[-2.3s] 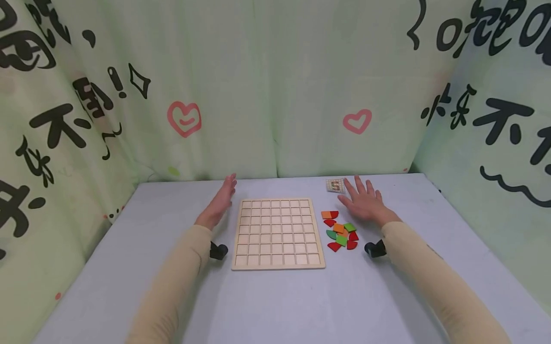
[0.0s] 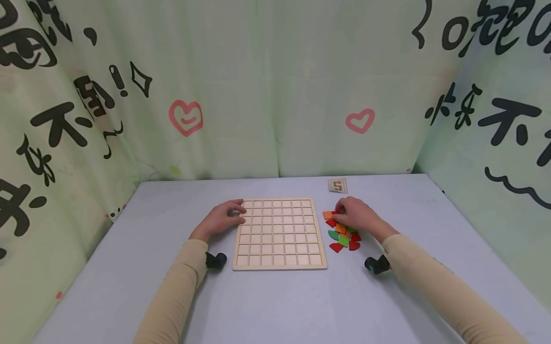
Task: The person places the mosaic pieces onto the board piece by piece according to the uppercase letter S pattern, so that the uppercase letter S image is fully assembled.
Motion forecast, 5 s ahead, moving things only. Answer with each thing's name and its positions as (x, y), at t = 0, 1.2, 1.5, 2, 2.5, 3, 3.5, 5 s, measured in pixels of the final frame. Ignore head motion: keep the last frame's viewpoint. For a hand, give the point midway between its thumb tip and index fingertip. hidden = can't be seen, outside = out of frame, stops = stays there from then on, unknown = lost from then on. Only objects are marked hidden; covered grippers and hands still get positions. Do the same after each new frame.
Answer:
red quarter-circle mosaic piece: (335, 214) (338, 213) (338, 211) (338, 207) (328, 199) (306, 202) (292, 207) (285, 210)
right hand: (340, 214) (341, 212) (341, 212) (340, 210) (331, 200) (311, 202) (298, 208) (292, 209)

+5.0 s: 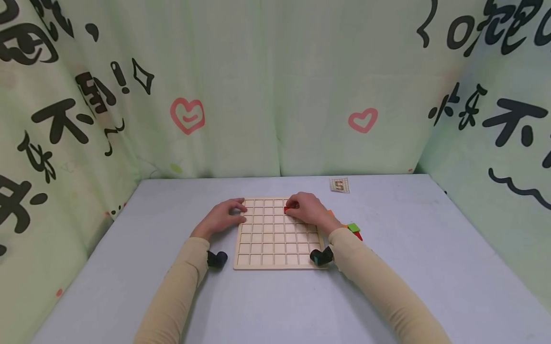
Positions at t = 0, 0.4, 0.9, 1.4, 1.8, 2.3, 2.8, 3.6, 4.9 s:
right hand: (294, 209) (294, 209) (296, 206) (321, 201) (338, 207) (343, 211) (336, 211) (332, 212) (332, 203)

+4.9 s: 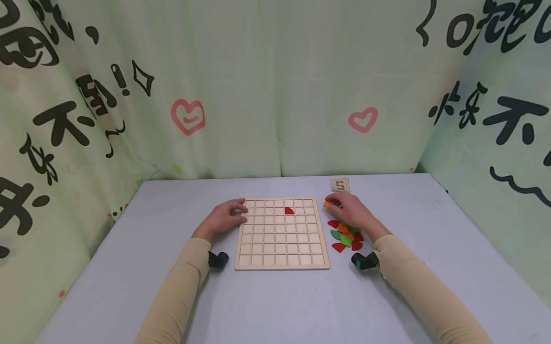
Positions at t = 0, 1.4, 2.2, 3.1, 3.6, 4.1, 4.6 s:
orange square mosaic piece: (328, 204) (295, 203) (282, 210) stops
right hand: (332, 203) (300, 203) (287, 210) (287, 209) (286, 209) (291, 203) (318, 204)

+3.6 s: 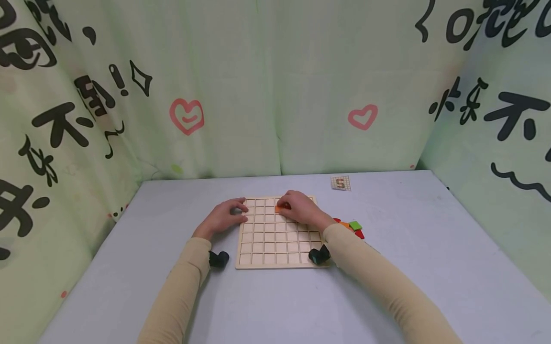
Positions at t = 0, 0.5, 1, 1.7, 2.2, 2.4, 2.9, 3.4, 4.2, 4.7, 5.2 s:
red quarter-circle mosaic piece: (333, 222) (333, 222) (333, 222) (332, 222) (332, 221) (332, 220) (328, 218) (327, 218) (318, 206) (294, 202) (276, 204)
right hand: (286, 208) (291, 202) (318, 202) (336, 215) (340, 220) (338, 220) (333, 215) (332, 216) (322, 206) (301, 202) (283, 204)

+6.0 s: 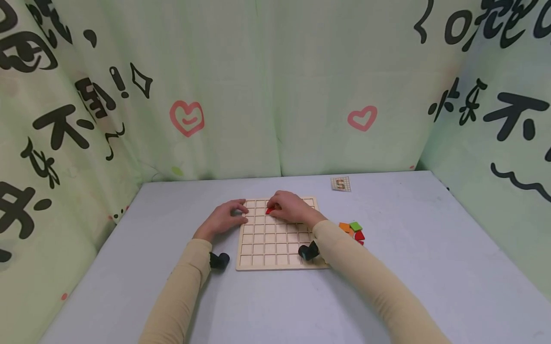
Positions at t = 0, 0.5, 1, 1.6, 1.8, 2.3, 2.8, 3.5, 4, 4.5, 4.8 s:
green square mosaic piece: (356, 226) (356, 226) (356, 226) (356, 226) (356, 226) (356, 226) (356, 226) (354, 221) (354, 218) (353, 215) (349, 207)
right hand: (277, 210) (276, 211) (277, 210) (285, 205) (294, 203) (326, 206) (352, 214) (356, 221) (357, 217) (356, 214) (351, 207)

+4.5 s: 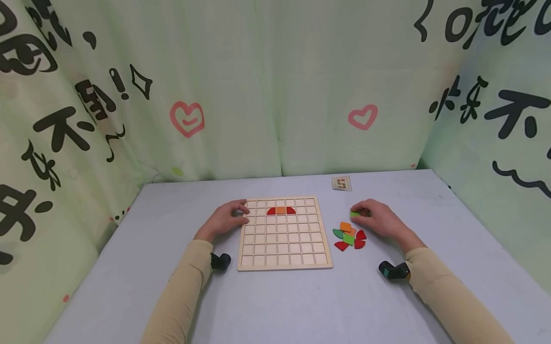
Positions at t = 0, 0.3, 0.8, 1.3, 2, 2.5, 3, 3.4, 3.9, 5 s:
green square mosaic piece: (354, 214) (350, 206) (329, 204) (307, 211) (282, 217) (274, 218) stops
right hand: (357, 214) (352, 206) (332, 204) (312, 211) (287, 219) (278, 218) (277, 217) (277, 217) (276, 218) (334, 224)

